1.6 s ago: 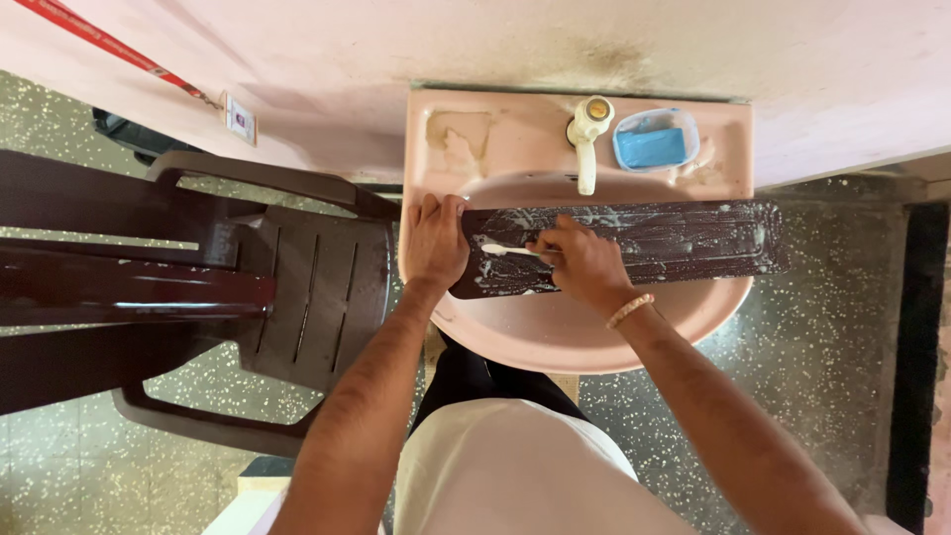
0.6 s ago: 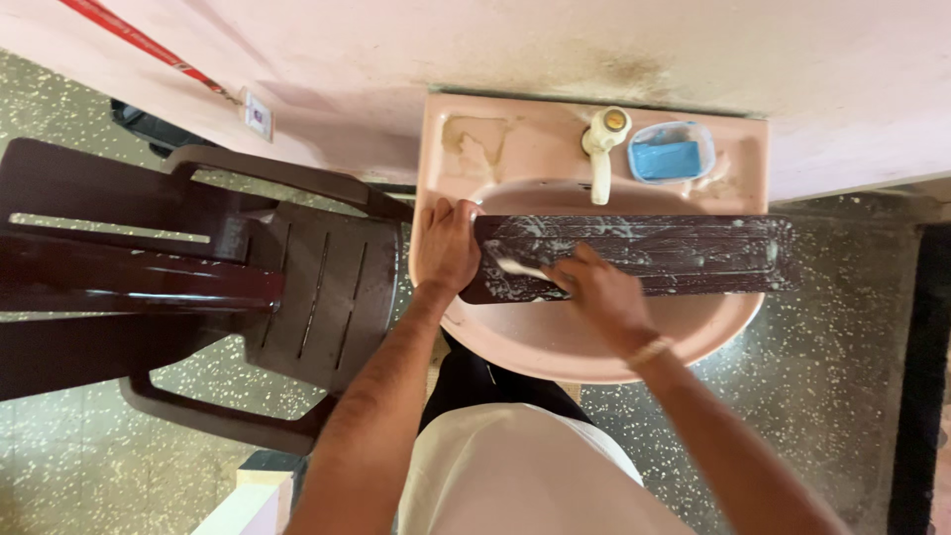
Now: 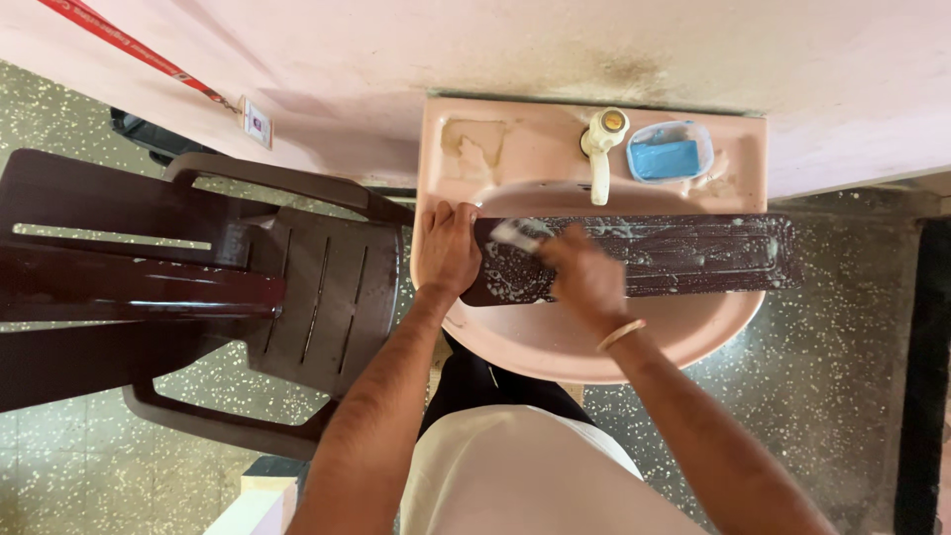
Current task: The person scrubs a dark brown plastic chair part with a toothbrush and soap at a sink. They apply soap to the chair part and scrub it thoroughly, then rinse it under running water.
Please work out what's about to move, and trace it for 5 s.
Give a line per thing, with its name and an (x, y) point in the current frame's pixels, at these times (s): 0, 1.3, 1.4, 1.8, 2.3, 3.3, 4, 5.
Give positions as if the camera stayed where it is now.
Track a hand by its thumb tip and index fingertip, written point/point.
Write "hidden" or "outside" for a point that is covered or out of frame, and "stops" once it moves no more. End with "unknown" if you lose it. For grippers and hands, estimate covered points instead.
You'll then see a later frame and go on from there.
long dark brown slat: (632, 256) (627, 257) (623, 258) (622, 257) (621, 256) (625, 255) (634, 260) (665, 248)
white toothbrush: (532, 245) (510, 256) (526, 240) (517, 262) (533, 247) (530, 285) (517, 260) (556, 227)
left hand: (468, 227)/(477, 217) (462, 238)/(471, 207) (462, 232)/(471, 206) (460, 237)/(472, 209) (460, 238)/(471, 211) (462, 225)/(473, 206) (464, 224)/(471, 212) (522, 249)/(492, 201)
right hand: (563, 259)/(544, 254) (531, 257)/(532, 263) (547, 247)/(534, 249) (546, 259)/(527, 262) (557, 258)/(550, 263) (544, 280)/(545, 283) (536, 267)/(528, 264) (570, 237)/(563, 227)

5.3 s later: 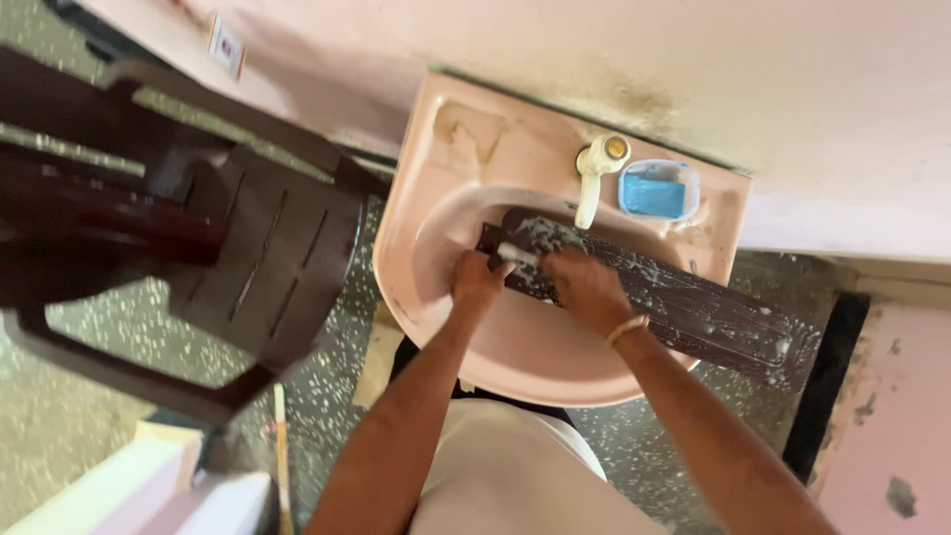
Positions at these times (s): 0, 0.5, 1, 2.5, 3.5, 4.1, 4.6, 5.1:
long dark brown slat: (654, 299) (651, 290) (650, 280) (651, 292) (645, 315) (627, 331) stops
white toothbrush: (535, 260) (528, 267) (529, 265) (532, 262) (546, 240) (520, 260) (521, 259) (522, 250)
left hand: (513, 267)/(478, 267) (498, 261)/(504, 254) (498, 257)/(504, 250) (495, 250)/(501, 256) (518, 262)/(507, 266) stops
right hand: (554, 270)/(548, 271) (546, 268)/(530, 263) (554, 265)/(534, 263) (547, 269)/(537, 266) (561, 253)/(549, 245) (552, 264)/(528, 256) (546, 269)/(528, 259) (549, 250)/(531, 243)

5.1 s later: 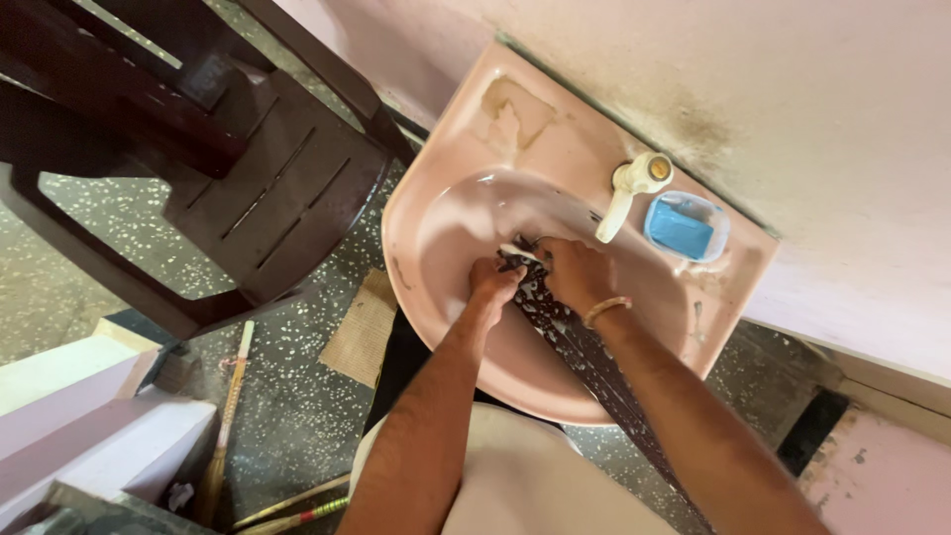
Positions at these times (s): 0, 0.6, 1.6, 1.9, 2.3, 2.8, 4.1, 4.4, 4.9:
long dark brown slat: (603, 369) (603, 372) (602, 368) (596, 369) (608, 369) (616, 374) (620, 358) stops
white toothbrush: (535, 257) (535, 256) (540, 259) (548, 252) (539, 257) (536, 255) (532, 245) (526, 246) (533, 236)
right hand: (562, 266)/(546, 254) (555, 275)/(541, 255) (561, 281)/(544, 262) (566, 276)/(549, 258) (562, 261)/(553, 258) (561, 253)/(546, 246) (559, 235)/(545, 231) (555, 236)/(540, 233) (559, 213)/(549, 219)

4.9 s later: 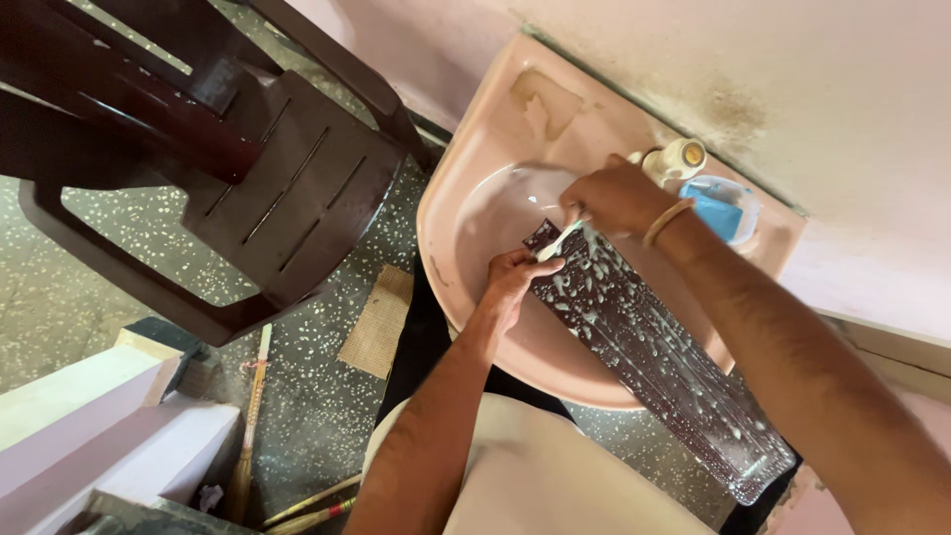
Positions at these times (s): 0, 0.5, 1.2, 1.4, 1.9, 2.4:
long dark brown slat: (654, 357) (652, 351) (639, 358) (626, 357) stops
white toothbrush: (566, 235) (572, 221) (565, 241) (570, 247) (575, 244) (556, 258)
right hand: (592, 211)/(582, 217) (597, 207)/(589, 209) (592, 253)/(576, 243) (592, 259)/(579, 252) (592, 253)/(582, 250) (583, 271)/(565, 259)

